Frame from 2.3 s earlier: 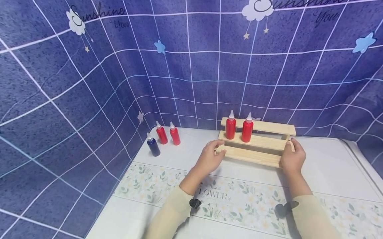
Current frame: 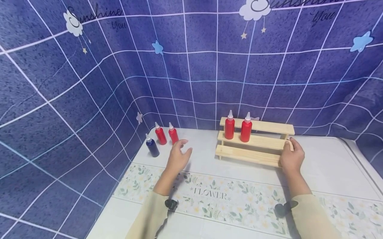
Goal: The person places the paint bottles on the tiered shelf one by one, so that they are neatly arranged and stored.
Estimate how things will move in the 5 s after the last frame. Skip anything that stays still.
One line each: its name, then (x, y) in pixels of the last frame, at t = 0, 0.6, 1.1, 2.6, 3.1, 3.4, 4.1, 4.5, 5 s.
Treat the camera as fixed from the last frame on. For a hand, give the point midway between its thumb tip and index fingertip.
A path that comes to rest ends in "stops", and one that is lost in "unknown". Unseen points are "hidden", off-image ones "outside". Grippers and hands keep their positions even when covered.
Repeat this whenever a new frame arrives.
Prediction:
dark blue paint bottle: (152, 147) (152, 147) (152, 147) (152, 146) (153, 147) (154, 148) (160, 148) (166, 146) (170, 145)
left hand: (185, 144) (169, 140) (155, 138) (146, 142) (145, 141) (146, 141) (152, 139) (158, 136) (163, 135)

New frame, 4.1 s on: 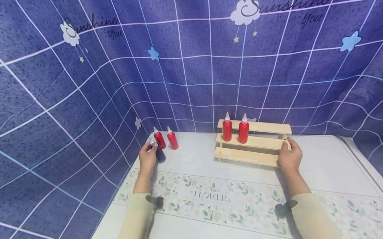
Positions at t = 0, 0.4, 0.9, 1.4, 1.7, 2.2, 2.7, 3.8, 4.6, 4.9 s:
dark blue paint bottle: (158, 152) (164, 149) (168, 148) (171, 150) (174, 150) (178, 150) (185, 150) (196, 151) (203, 152) (205, 152)
left hand: (151, 143) (156, 140) (161, 139) (164, 139) (168, 139) (173, 139) (179, 140) (192, 141) (199, 142) (201, 142)

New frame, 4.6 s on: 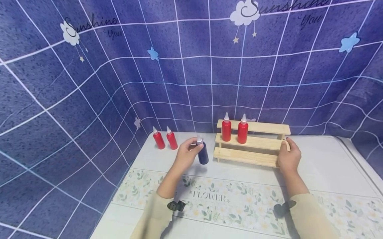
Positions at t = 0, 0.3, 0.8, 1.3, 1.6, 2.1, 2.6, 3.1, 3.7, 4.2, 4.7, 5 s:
dark blue paint bottle: (202, 152) (204, 152) (208, 153) (210, 154) (213, 154) (216, 154) (220, 153) (223, 153) (227, 155) (229, 155) stops
left hand: (198, 142) (201, 142) (204, 143) (208, 144) (211, 145) (214, 145) (216, 145) (220, 145) (224, 146) (227, 146) stops

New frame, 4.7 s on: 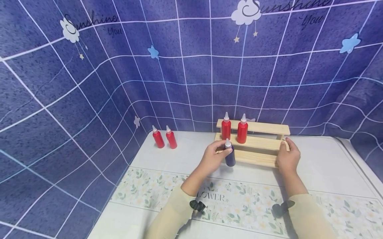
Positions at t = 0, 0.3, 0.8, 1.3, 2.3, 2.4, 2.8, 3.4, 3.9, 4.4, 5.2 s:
dark blue paint bottle: (230, 155) (230, 155) (232, 153) (236, 152) (243, 148) (244, 148) (248, 145) (253, 142) (255, 140) (257, 136) (259, 132)
left hand: (227, 146) (228, 146) (229, 145) (233, 145) (239, 140) (239, 140) (243, 138) (248, 138) (254, 136) (256, 131) (256, 131)

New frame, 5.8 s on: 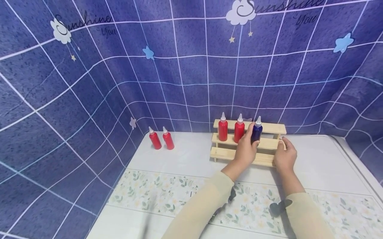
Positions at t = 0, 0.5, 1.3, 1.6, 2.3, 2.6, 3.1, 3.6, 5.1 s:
left hand: (253, 131) (251, 132) (250, 134) (249, 137) (249, 148) (247, 150) (236, 149) (228, 148) (208, 144)

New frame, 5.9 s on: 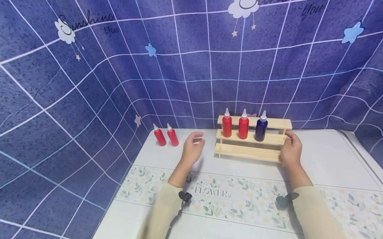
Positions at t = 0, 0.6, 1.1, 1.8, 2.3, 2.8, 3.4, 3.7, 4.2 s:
red paint bottle: (172, 136) (172, 136) (172, 136) (172, 136) (172, 134) (171, 134) (173, 135) (174, 136) (183, 136)
left hand: (200, 136) (191, 132) (182, 131) (171, 131) (167, 132) (167, 132) (170, 134) (171, 134) (177, 132)

